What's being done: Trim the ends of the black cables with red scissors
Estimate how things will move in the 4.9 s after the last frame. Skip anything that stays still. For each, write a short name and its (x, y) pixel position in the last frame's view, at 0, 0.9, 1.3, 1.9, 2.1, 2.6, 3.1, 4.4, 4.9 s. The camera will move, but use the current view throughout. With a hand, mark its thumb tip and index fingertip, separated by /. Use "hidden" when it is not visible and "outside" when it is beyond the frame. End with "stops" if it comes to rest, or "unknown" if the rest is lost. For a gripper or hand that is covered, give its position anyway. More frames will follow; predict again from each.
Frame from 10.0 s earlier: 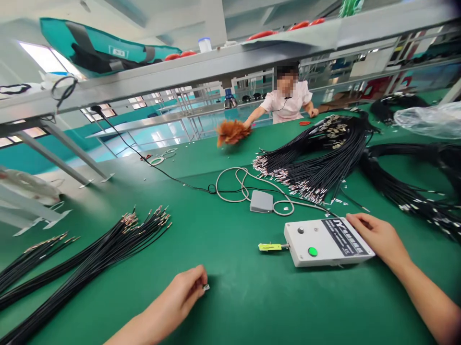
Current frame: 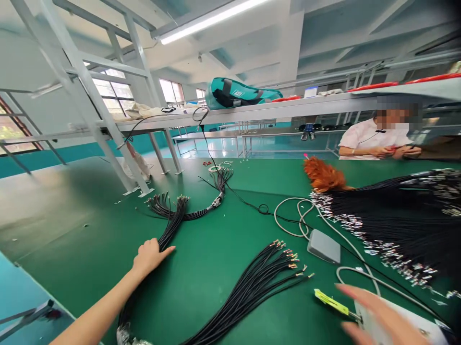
black cable bundle with plastic wrap: (128, 334) (190, 281) (219, 257) (207, 250) (180, 252) (174, 245) (180, 249) stops
white wire twisting machine with green button: (403, 328) (403, 328) (403, 328) (350, 310) (336, 298) (363, 319) (372, 330) (387, 331) (387, 331)
single black cable: hidden hidden hidden hidden hidden hidden hidden (273, 321) (284, 333)

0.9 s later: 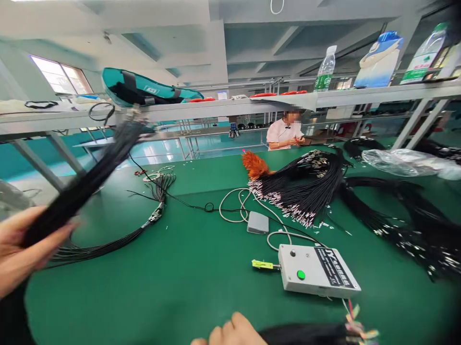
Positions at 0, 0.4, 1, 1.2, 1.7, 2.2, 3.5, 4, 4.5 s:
black cable bundle with plastic wrap: (120, 331) (156, 282) (143, 280) (99, 304) (84, 299) (90, 301) (95, 301) stops
white wire twisting machine with green button: (317, 269) (317, 269) (279, 267) (270, 263) (286, 269) (287, 275) (291, 271) stops

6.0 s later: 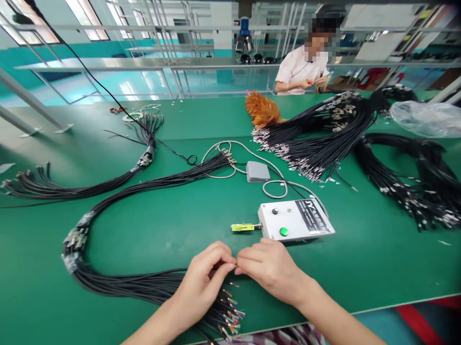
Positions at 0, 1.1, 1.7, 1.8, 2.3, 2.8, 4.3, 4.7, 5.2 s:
single black cable: (220, 265) (177, 264) (179, 265) (179, 264) (181, 262) (178, 266) (177, 242) stops
single black cable: hidden hidden hidden hidden hidden hidden (220, 277) (220, 264) (217, 264)
left hand: (232, 258)/(233, 270) (232, 225)/(229, 231) (229, 225)/(229, 232) (230, 225)/(230, 232) (231, 225)/(230, 232) (226, 227)/(224, 234) (214, 273)/(215, 283) (230, 265)/(234, 274) (231, 262)/(228, 272)
right hand: (235, 267)/(240, 272) (247, 226)/(250, 230) (248, 226)/(249, 230) (249, 226)/(249, 230) (268, 228)/(264, 222) (289, 248)/(284, 251) (264, 278)/(253, 275) (232, 308)/(223, 301) (231, 258)/(232, 259)

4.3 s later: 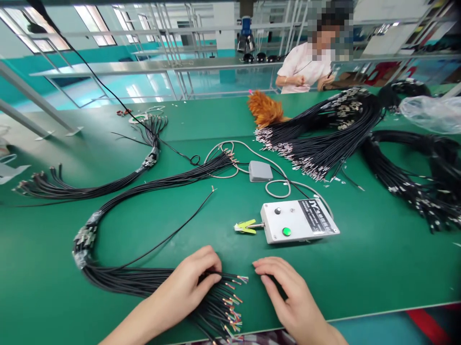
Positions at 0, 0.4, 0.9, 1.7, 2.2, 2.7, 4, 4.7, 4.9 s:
single black cable: (222, 275) (222, 263) (219, 263) (216, 259) (214, 258) (217, 258) (177, 265) (184, 251) (183, 252)
left hand: (216, 271)/(217, 282) (232, 264)/(236, 273) (233, 261)/(230, 271) (233, 257)/(222, 268) (229, 256)/(219, 267) (235, 256)/(234, 253) (230, 231)/(230, 238) (232, 224)/(233, 232) (233, 224)/(233, 232)
right hand: (266, 277)/(255, 275) (234, 306)/(225, 299) (232, 257)/(234, 258) (225, 251)/(229, 257) (226, 252)/(227, 252) (224, 257)/(227, 262) (252, 228)/(251, 227) (250, 226)/(249, 229) (251, 229)/(250, 222)

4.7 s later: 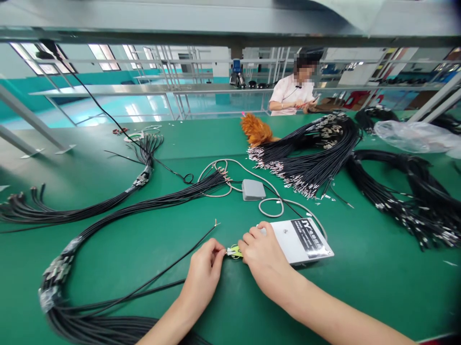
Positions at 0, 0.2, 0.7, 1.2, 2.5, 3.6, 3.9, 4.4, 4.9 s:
single black cable: (171, 285) (170, 285) (169, 289) (145, 307) (141, 263) stops
single black cable: hidden hidden hidden hidden (212, 339) (211, 290) (209, 290) (208, 294) (220, 292)
left hand: (225, 248)/(226, 257) (226, 248)/(226, 257) (223, 251)/(223, 259) (201, 263)/(203, 247) (204, 327)/(206, 344) (221, 288)/(221, 302) (221, 287)/(220, 298) (220, 290)/(220, 301) (214, 297)/(221, 302)
right hand: (244, 249)/(243, 252) (245, 253)/(244, 245) (287, 269)/(283, 273) (278, 311)/(272, 317) (272, 311)/(264, 311) (238, 275)/(231, 278) (231, 281)/(230, 288) (228, 286)/(226, 292) (232, 295)/(227, 290)

